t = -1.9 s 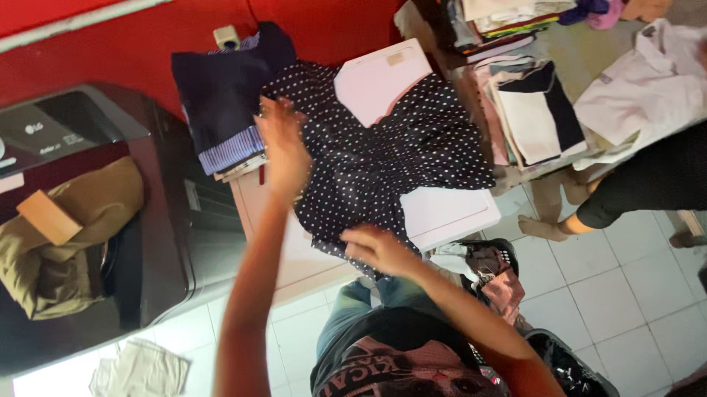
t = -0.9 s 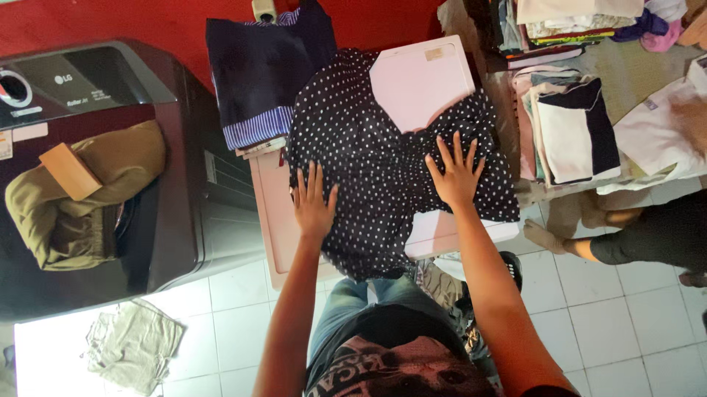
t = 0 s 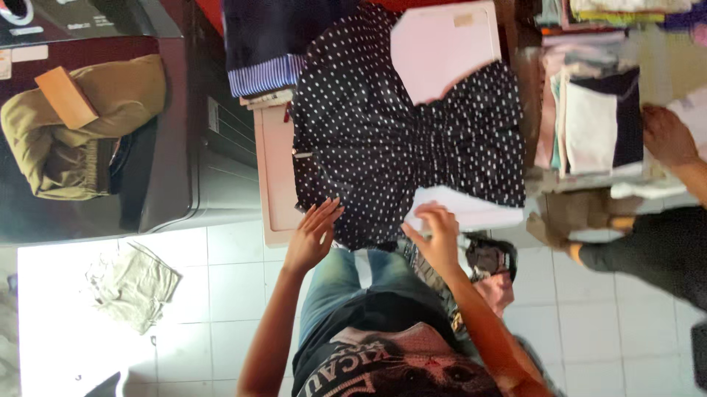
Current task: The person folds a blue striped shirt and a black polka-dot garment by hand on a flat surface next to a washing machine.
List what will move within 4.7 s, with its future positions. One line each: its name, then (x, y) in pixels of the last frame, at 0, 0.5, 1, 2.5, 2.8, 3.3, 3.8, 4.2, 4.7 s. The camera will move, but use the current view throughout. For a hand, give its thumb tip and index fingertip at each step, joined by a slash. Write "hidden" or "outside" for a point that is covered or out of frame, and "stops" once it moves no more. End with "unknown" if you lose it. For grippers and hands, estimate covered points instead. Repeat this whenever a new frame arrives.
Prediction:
black polka-dot garment: (392, 138) (391, 155) (384, 171) (372, 152) (374, 153) (373, 153) (389, 154) (383, 159) (381, 169)
left hand: (331, 222)/(340, 206) (337, 253)/(347, 229) (321, 244)/(328, 239) (281, 200)/(278, 201) (284, 203)/(279, 206) (272, 213)/(272, 204) (297, 231)/(282, 215) (300, 236)/(283, 214) (300, 232)/(292, 230)
right hand: (402, 226)/(416, 211) (401, 246)/(408, 242) (411, 296)/(415, 288) (479, 214)/(479, 209) (487, 197)/(491, 193) (446, 208)/(445, 186) (389, 187)/(387, 164) (376, 174)/(375, 164) (327, 42)/(336, 15)

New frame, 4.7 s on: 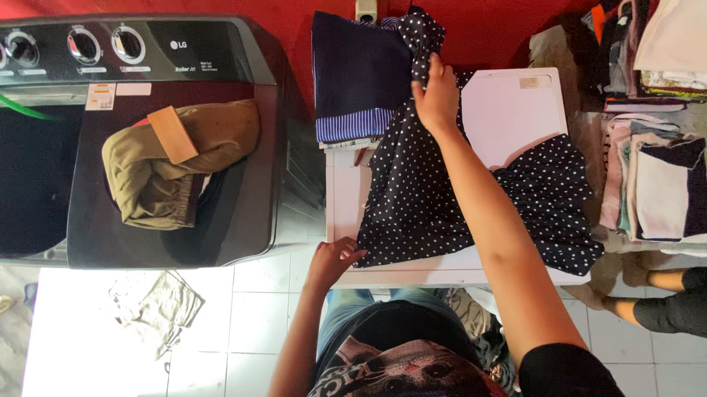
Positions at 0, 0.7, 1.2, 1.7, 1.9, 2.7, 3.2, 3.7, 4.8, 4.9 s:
black polka-dot garment: (447, 198) (454, 191) (457, 192) (466, 196) (466, 192) (464, 212) (448, 205) (447, 198) (445, 219) (449, 219)
left hand: (363, 252)/(354, 249) (374, 244)/(370, 215) (376, 233)/(380, 225) (374, 238)/(383, 220) (412, 226)/(424, 211) (390, 176)/(375, 155) (354, 179)/(353, 173) (358, 184)/(357, 179) (343, 191)/(344, 180) (342, 192)/(343, 183)
right hand: (417, 78)/(430, 55) (534, 210)/(532, 212) (543, 217)/(551, 224) (551, 232)/(572, 229) (562, 222)/(612, 215) (525, 183)/(513, 157) (540, 224)/(529, 208) (475, 129)/(481, 113) (442, 161)/(453, 145) (452, 159)/(451, 150)

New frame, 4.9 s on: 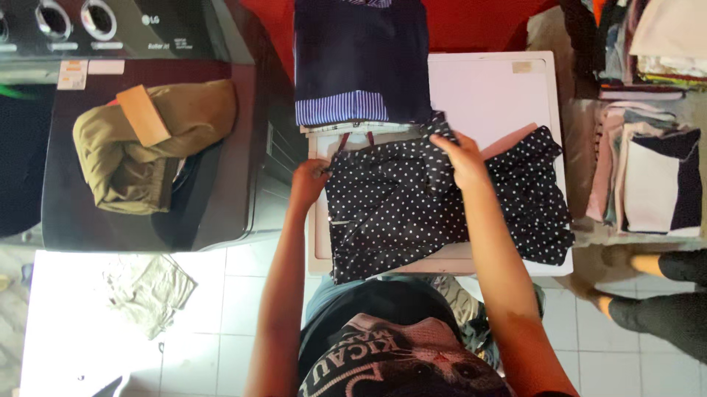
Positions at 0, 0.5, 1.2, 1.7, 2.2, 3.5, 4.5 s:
black polka-dot garment: (433, 204) (438, 216) (445, 215) (440, 215) (438, 217) (446, 205) (442, 197)
left hand: (328, 175)/(329, 166) (326, 181)/(338, 174) (396, 189)/(417, 167) (417, 209)/(428, 182) (411, 203)/(413, 169) (361, 194)/(356, 194) (442, 217)/(447, 179)
right hand: (436, 142)/(437, 133) (489, 272)/(487, 266) (497, 179)/(493, 155) (505, 195)/(511, 183) (485, 174)/(490, 154) (569, 198)/(579, 189) (509, 175)/(524, 156)

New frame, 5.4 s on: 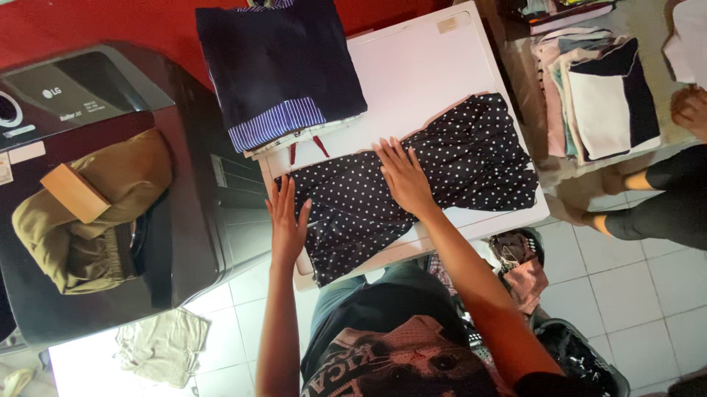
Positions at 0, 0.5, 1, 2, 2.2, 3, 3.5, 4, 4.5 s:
black polka-dot garment: (403, 185) (395, 198) (405, 206) (439, 198) (432, 203) (437, 197) stops
left hand: (308, 204)/(291, 181) (293, 197)/(280, 176) (297, 204)/(295, 193) (389, 175)/(379, 179) (392, 202)/(387, 189) (386, 204)/(380, 197) (406, 196)/(405, 171) (427, 194)/(427, 162) (424, 197)/(422, 163)
right hand: (384, 167)/(378, 142) (387, 172)/(385, 152) (374, 288)/(369, 243) (455, 237)/(453, 230) (462, 235)/(464, 229) (457, 233)/(455, 233) (452, 208)/(483, 192) (441, 194)/(470, 179) (428, 203)/(451, 179)

